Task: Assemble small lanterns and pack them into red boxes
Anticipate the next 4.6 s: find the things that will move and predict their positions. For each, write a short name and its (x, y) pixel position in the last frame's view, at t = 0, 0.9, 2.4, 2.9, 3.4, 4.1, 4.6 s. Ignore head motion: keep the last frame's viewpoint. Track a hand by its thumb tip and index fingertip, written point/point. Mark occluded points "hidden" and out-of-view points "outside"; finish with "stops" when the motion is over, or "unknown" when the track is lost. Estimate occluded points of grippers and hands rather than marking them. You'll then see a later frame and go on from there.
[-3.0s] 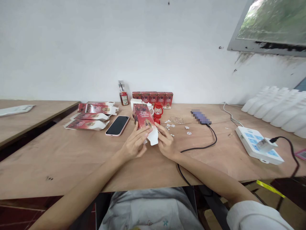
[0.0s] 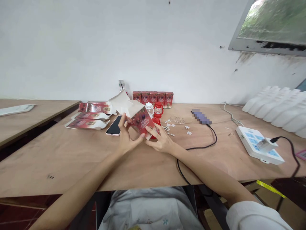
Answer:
red lantern box: (141, 121) (141, 127) (142, 127) (144, 129) (145, 130) (146, 136) (145, 136)
small red lantern: (156, 122) (157, 122) hidden (141, 113) hidden hidden hidden
right hand: (150, 142)/(143, 143) (156, 128)/(161, 111) unknown

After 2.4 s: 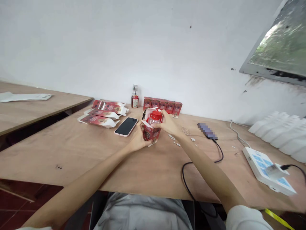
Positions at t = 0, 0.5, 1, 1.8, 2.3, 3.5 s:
red lantern box: (151, 132) (154, 134) (155, 135) (156, 141) (155, 141) hidden
left hand: (153, 141)/(146, 120) (154, 143)/(148, 119) (154, 144)/(152, 122) (153, 139)/(149, 123) (142, 130)/(137, 120) (156, 157)/(163, 142)

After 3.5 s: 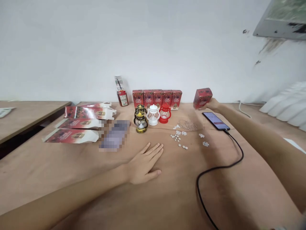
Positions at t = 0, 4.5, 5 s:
left hand: (160, 173)/(166, 149) (165, 41)/(156, 48) (147, 48)/(151, 49)

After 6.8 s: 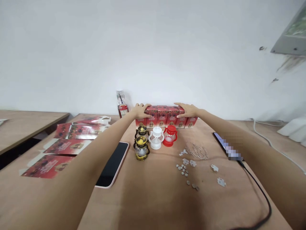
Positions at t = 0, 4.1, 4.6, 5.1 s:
red lantern box: (191, 119) (165, 119) stops
black and gold lantern: (142, 149) (142, 149) (142, 149) (170, 165)
red lantern box: (172, 117) (143, 121) stops
red lantern box: (182, 119) (155, 119) stops
left hand: (152, 117)/(150, 105) (151, 126)/(154, 110) (154, 128)/(155, 118) (162, 174)/(155, 166)
right hand: (176, 117)/(174, 104) (167, 122)/(168, 116) (188, 197)/(181, 181) outside/(171, 197)

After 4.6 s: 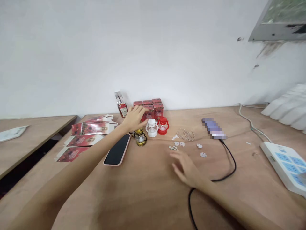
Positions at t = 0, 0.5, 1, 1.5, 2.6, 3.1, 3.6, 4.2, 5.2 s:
black and gold lantern: (141, 137) (161, 145) (201, 152) (183, 173) (162, 153) (163, 153) (161, 158) (161, 163) (161, 155)
left hand: (148, 120)/(149, 112) (154, 150)/(149, 146) (177, 161)/(178, 152) (168, 157)/(170, 159) (160, 145)/(160, 151) (160, 148)/(157, 152) (157, 131)/(155, 134) (169, 149)/(170, 149) (162, 146)/(162, 148)
right hand: (175, 165)/(169, 155) (168, 193)/(163, 166) (189, 156)/(190, 147) (176, 180)/(180, 161) (158, 163)/(161, 150) (158, 163)/(161, 150) (158, 168)/(159, 152) (159, 173)/(160, 155) (160, 165)/(163, 150)

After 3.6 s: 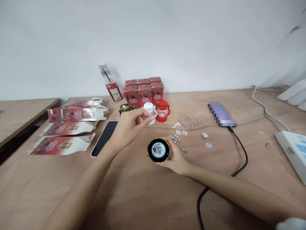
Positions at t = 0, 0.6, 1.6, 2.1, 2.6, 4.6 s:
black and gold lantern: (159, 151) (158, 158) (160, 148) (160, 150) (159, 151) (199, 145)
left hand: (153, 118)/(152, 122) (168, 139)/(169, 138) (160, 141)/(160, 144) (163, 146)/(161, 150) (166, 132)/(164, 130) (177, 143)/(173, 128)
right hand: (155, 164)/(156, 143) (156, 171)/(158, 148) (157, 161)/(162, 142) (157, 162)/(161, 142) (158, 162)/(162, 141) (189, 159)/(189, 140)

